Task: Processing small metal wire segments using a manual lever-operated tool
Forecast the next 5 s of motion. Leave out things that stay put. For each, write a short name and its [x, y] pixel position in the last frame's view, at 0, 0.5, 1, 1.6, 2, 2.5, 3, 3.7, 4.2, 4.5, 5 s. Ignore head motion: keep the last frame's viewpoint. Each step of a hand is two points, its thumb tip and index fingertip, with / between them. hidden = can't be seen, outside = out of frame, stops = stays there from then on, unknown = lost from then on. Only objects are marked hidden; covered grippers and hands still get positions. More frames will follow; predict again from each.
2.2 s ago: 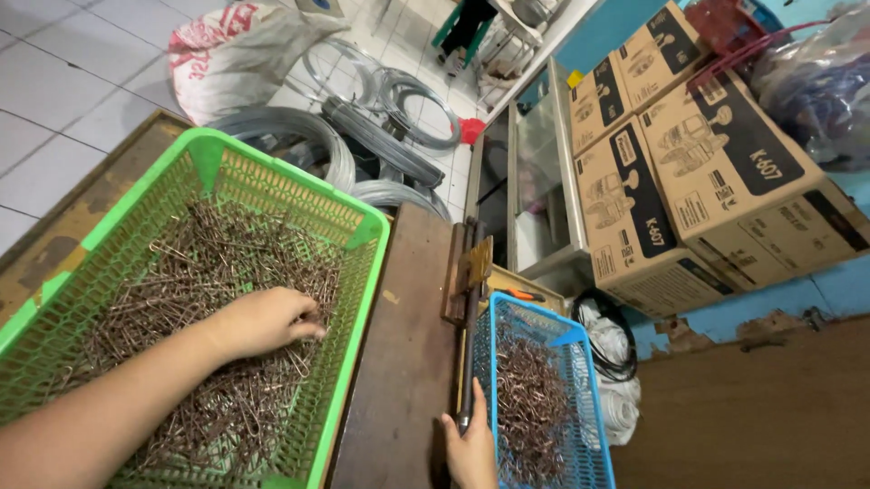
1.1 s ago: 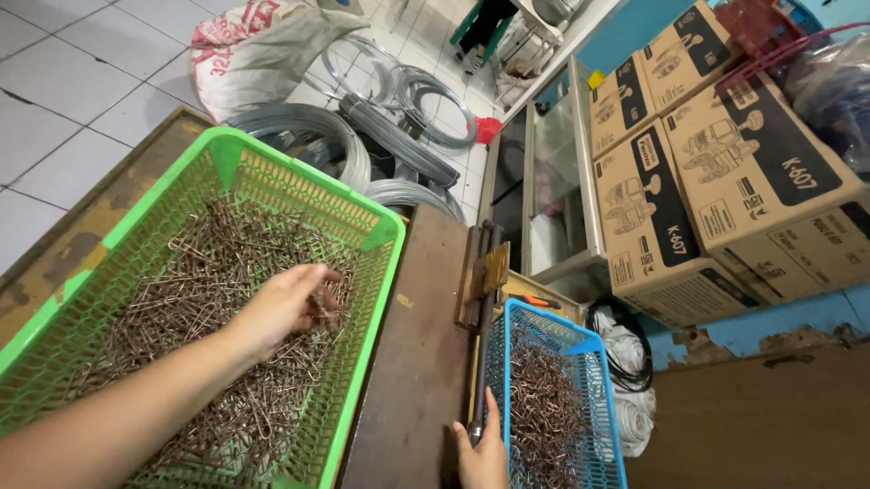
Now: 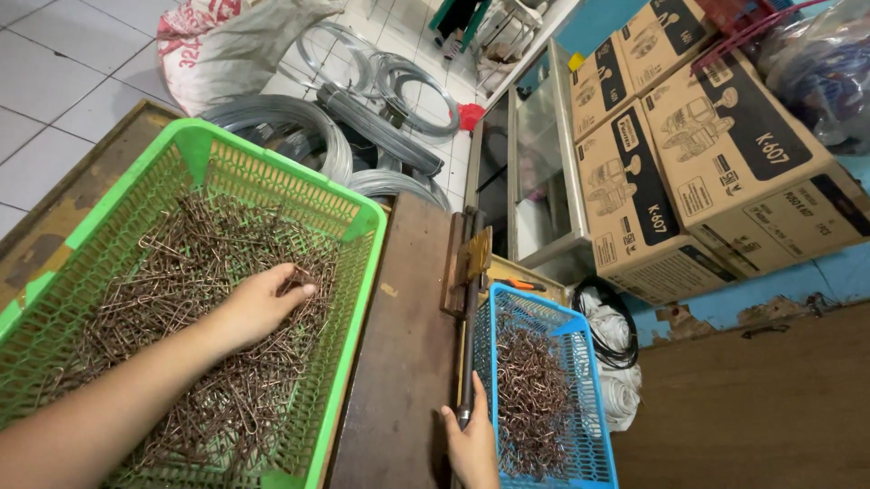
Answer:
long steel lever handle: [465, 401] [466, 404] [468, 405] [466, 406] [465, 406] [465, 406] [465, 407] [461, 407] [462, 406] [492, 393] [515, 379]
small bunch of copper wire segments: hidden hidden hidden [279, 241] [274, 242] [275, 256] [279, 251] [358, 263] [399, 270] [421, 273] [433, 270]
left hand: [310, 297]/[308, 281] [315, 308]/[320, 266] [295, 345]/[302, 330] [277, 243]/[281, 218] [268, 249]/[276, 217] [278, 266]/[280, 245] [277, 260]/[281, 245] unknown
right hand: [446, 412]/[475, 373] [446, 412]/[474, 375] [447, 411]/[476, 376] [446, 412]/[475, 375] [446, 412]/[473, 375] [446, 412]/[473, 376] [446, 413]/[474, 377] [444, 413]/[472, 378] [442, 417]/[477, 372] [475, 406]/[499, 361] [497, 391]/[514, 344]

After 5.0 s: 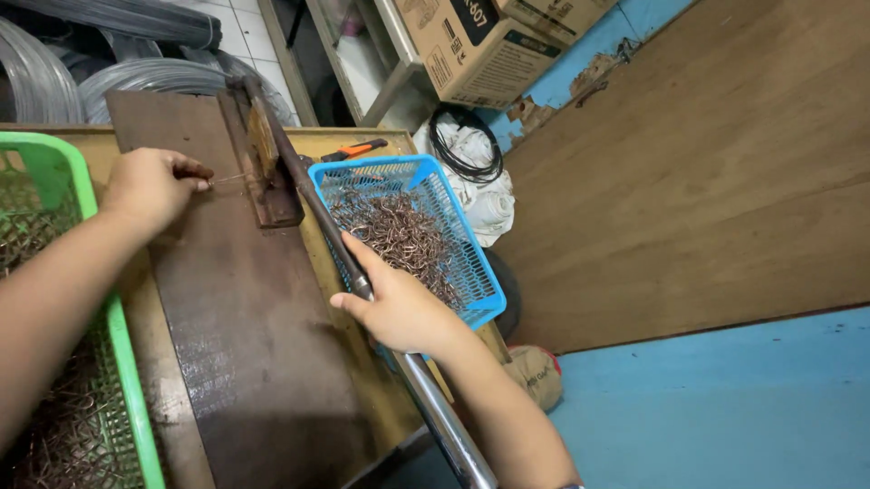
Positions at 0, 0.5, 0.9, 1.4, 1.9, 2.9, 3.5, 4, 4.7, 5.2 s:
long steel lever handle: [355, 274] [353, 278] [350, 278] [338, 301] [334, 316] [333, 310] [329, 304] [328, 308] [327, 306] [324, 314]
small bunch of copper wire segments: [230, 178] [225, 171] [236, 175] [257, 176] stops
left hand: [207, 184]/[207, 175] [197, 173]/[203, 165] [210, 178]/[212, 166] [250, 177]/[248, 165] [247, 178]/[246, 166] [374, 251]/[376, 218] [378, 252]/[375, 225] [373, 253]/[373, 228] [369, 249]/[370, 226] [247, 178]/[244, 176]
right hand: [336, 300]/[341, 235] [333, 303]/[343, 237] [328, 305]/[341, 238] [322, 326]/[333, 265] [318, 330]/[327, 275] [315, 326]/[327, 284] [318, 330]/[333, 276] [322, 324]/[329, 296] [327, 325]/[332, 298] [310, 329]/[337, 271]

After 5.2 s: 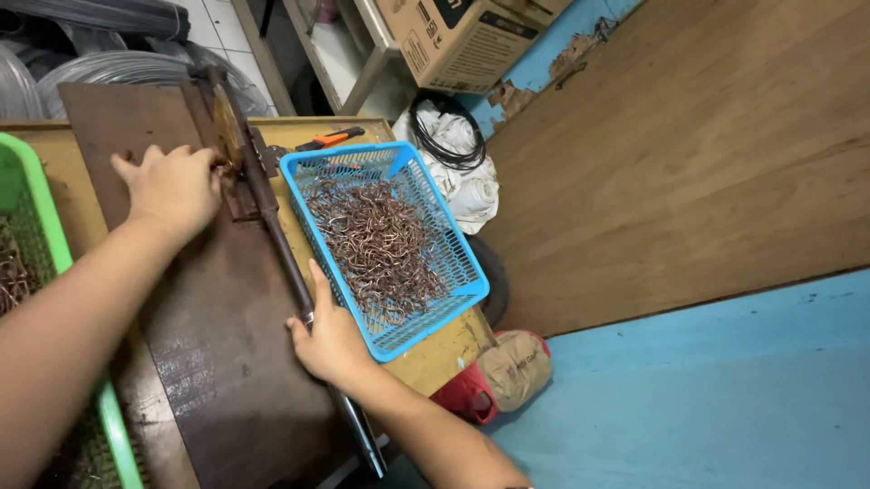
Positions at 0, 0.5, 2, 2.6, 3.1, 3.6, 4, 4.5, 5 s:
long steel lever handle: [304, 304] [326, 268] [300, 307] [308, 300] stops
left hand: [219, 169]/[216, 167] [204, 184]/[222, 181] [14, 423]/outside [7, 436]/outside outside outside outside [12, 411]/outside outside
right hand: [291, 321]/[317, 261] [307, 288]/[328, 210] [279, 323]/[300, 263] [288, 318]/[308, 264] [286, 313]/[305, 263] stops

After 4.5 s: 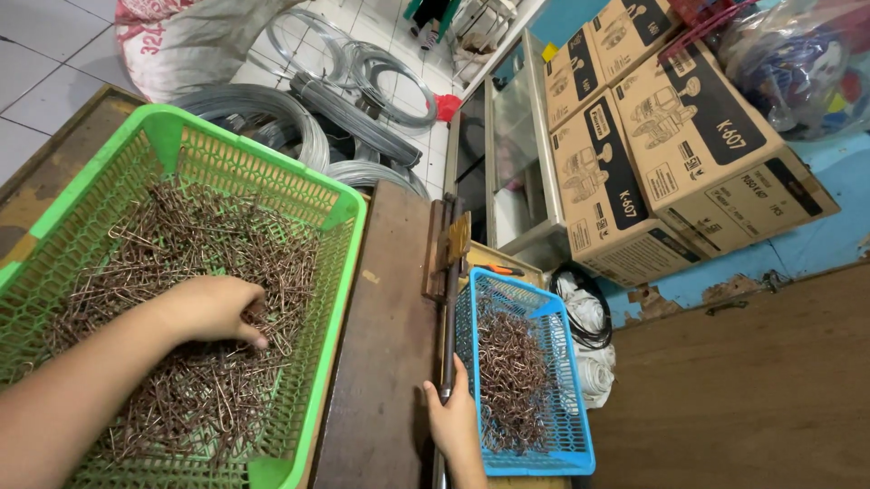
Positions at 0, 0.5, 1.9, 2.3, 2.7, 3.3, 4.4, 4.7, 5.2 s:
long steel lever handle: [447, 382] [446, 380] [447, 382] [446, 381] [447, 380] [444, 384] [491, 347] stops
small bunch of copper wire segments: hidden hidden [285, 258] [281, 257] [277, 253] [291, 275] [428, 249] [422, 249] [419, 246]
left hand: [262, 351]/[255, 314] [267, 314]/[263, 300] [271, 270]/[282, 253] [272, 267]/[278, 248] [267, 261]/[269, 248] [275, 279]/[280, 266] [397, 247]/[403, 243] stops
right hand: [428, 384]/[454, 355] [428, 384]/[454, 355] [428, 384]/[454, 356] [428, 383]/[452, 355] [427, 383]/[453, 356] [431, 387]/[456, 345] [481, 362]/[495, 317] stops

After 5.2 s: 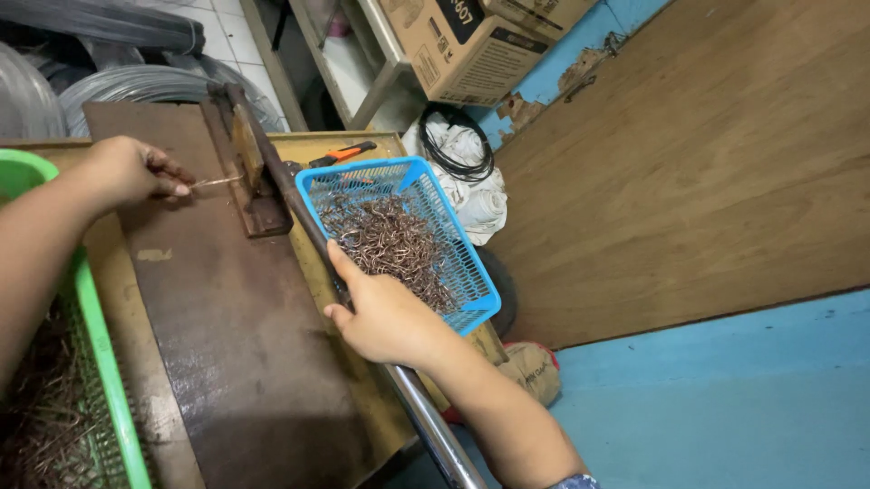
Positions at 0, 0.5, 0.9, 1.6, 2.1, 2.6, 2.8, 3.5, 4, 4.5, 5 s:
long steel lever handle: [340, 281] [340, 284] [336, 301] [323, 313] stops
small bunch of copper wire segments: [215, 181] [235, 179] [243, 182] stops
left hand: [191, 195]/[195, 181] [222, 189]/[223, 178] [235, 189]/[236, 177] [239, 185]/[241, 175] [238, 186]/[239, 175] [232, 182]/[223, 161] [313, 214]/[307, 174] [393, 271]/[388, 231] [394, 276]/[393, 233] [388, 279]/[388, 239] [387, 282]/[381, 243]
right hand: [330, 308]/[331, 240] [329, 310]/[330, 242] [324, 328]/[326, 260] [313, 334]/[317, 269] [312, 335]/[318, 271] [313, 338]/[322, 271] [312, 342]/[330, 274] [321, 343]/[333, 310] [333, 335]/[339, 316] [329, 336]/[332, 318] [325, 341]/[331, 317]

